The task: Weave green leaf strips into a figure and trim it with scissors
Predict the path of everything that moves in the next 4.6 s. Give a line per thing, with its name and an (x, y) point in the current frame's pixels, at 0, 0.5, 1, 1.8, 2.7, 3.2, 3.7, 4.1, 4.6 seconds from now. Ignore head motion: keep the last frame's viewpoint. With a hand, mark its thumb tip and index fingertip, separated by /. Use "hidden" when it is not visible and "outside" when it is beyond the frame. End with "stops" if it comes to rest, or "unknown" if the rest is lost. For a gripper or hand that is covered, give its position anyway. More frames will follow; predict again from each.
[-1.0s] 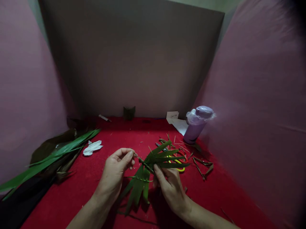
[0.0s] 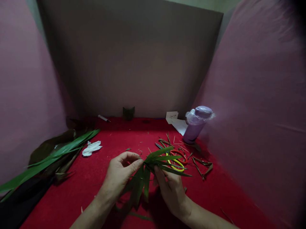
woven green leaf figure: (147, 167) (147, 166) (145, 168) (145, 169) (155, 153) (151, 155) (150, 153) (151, 150) (153, 148)
left hand: (143, 159)/(139, 158) (142, 159)/(141, 159) (138, 155)/(137, 159) (137, 156)/(137, 158) (140, 156)/(138, 155) (140, 159)/(140, 163) (139, 157)/(138, 161) (140, 159)/(142, 161) (131, 148)/(135, 151)
right hand: (158, 168)/(157, 183) (157, 169)/(155, 183) (155, 169)/(154, 185) (152, 168)/(151, 189) (161, 152)/(158, 172) (165, 152)/(154, 164) (158, 156)/(155, 162) (159, 155)/(155, 162) (161, 154)/(158, 159)

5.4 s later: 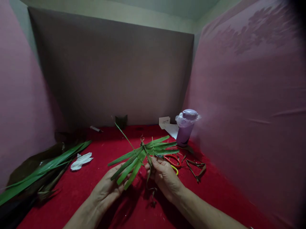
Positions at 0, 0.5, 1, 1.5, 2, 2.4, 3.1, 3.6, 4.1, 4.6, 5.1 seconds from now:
woven green leaf figure: (145, 150) (145, 150) (139, 163) (137, 182) (139, 182) (134, 175) (140, 173) (143, 171) (141, 171) (140, 173) (141, 176)
left hand: (130, 169)/(131, 164) (129, 171)/(131, 162) (112, 157)/(110, 151) (135, 180)/(142, 176) (142, 180)/(146, 182) (137, 172)/(139, 173) (131, 184)/(141, 172) (133, 184)/(146, 173) (133, 169)/(129, 155) (137, 176)/(138, 165) (141, 177)/(144, 171)
right hand: (153, 157)/(150, 161) (153, 158)/(151, 161) (148, 161)/(150, 169) (147, 169)/(149, 178) (151, 161)/(146, 173) (155, 152)/(147, 158) (154, 163)/(148, 170) (153, 157)/(151, 162) (154, 157)/(151, 158) (149, 162)/(146, 163) (148, 165)/(148, 167)

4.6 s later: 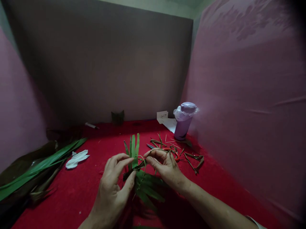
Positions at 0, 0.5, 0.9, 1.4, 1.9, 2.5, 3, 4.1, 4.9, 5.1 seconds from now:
woven green leaf figure: (137, 169) (138, 172) (140, 175) (141, 175) (140, 172) (138, 174) stops
left hand: (134, 172)/(135, 161) (138, 173)/(142, 167) (138, 173)/(143, 171) (140, 172)/(140, 176) (138, 172)/(141, 171) (136, 175)/(143, 170) (137, 176)/(144, 172) (134, 176)/(142, 172) stops
right hand: (146, 157)/(144, 159) (146, 160)/(145, 163) (144, 163)/(144, 165) (143, 162)/(145, 163) (144, 167)/(145, 164) (147, 157)/(146, 161) (150, 154)/(150, 156) (151, 158)/(151, 160) (147, 163)/(149, 164) (146, 165)/(148, 166)

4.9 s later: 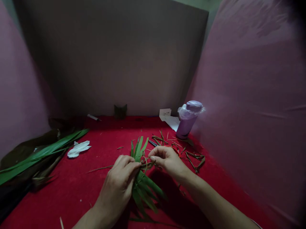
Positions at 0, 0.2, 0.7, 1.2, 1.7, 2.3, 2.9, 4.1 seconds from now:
left hand: (137, 170)/(144, 168) (138, 170)/(143, 167) (143, 175)/(148, 173) (135, 168)/(138, 171) (138, 171)/(143, 174) (136, 171)/(141, 161) (138, 170)/(145, 172) (129, 158)/(131, 159)
right hand: (149, 158)/(151, 159) (148, 160)/(150, 161) (146, 164)/(148, 166) (143, 165)/(145, 158) (144, 164)/(147, 162) (146, 160)/(149, 158) (145, 162)/(149, 160) (145, 162)/(146, 160)

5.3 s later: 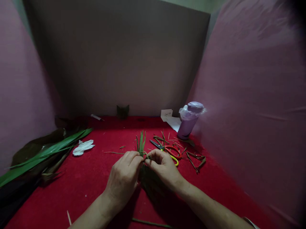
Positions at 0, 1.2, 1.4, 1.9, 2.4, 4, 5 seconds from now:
woven green leaf figure: (143, 163) (143, 164) (142, 165) (130, 157) (130, 158) hidden (127, 161)
scissors with red and yellow handles: (168, 151) (168, 151) (168, 151) (168, 151) (168, 151) (181, 142) (159, 152)
left hand: (141, 164)/(145, 163) (141, 160)/(144, 160) (141, 161)/(142, 160) (129, 159)/(131, 145) (124, 159)/(125, 142) unknown
right hand: (145, 160)/(146, 161) (142, 158)/(143, 158) (141, 158)/(142, 157) (149, 159)/(155, 171) (162, 150)/(163, 161) (176, 148)/(176, 139) (147, 143)/(157, 140)

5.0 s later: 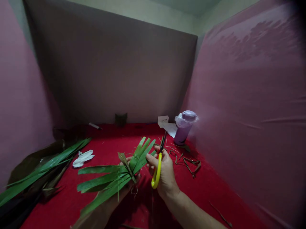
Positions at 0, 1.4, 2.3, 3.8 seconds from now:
woven green leaf figure: (129, 170) (135, 160) (115, 148) (125, 153)
scissors with red and yellow handles: (159, 160) (162, 162) (158, 176) (161, 177)
left hand: (125, 167)/(128, 152) (137, 163)/(137, 162) (116, 151)/(115, 152) (124, 155)/(124, 156)
right hand: (148, 154)/(157, 149) (154, 154)/(158, 155) (148, 188)/(151, 178) (152, 184)/(156, 186)

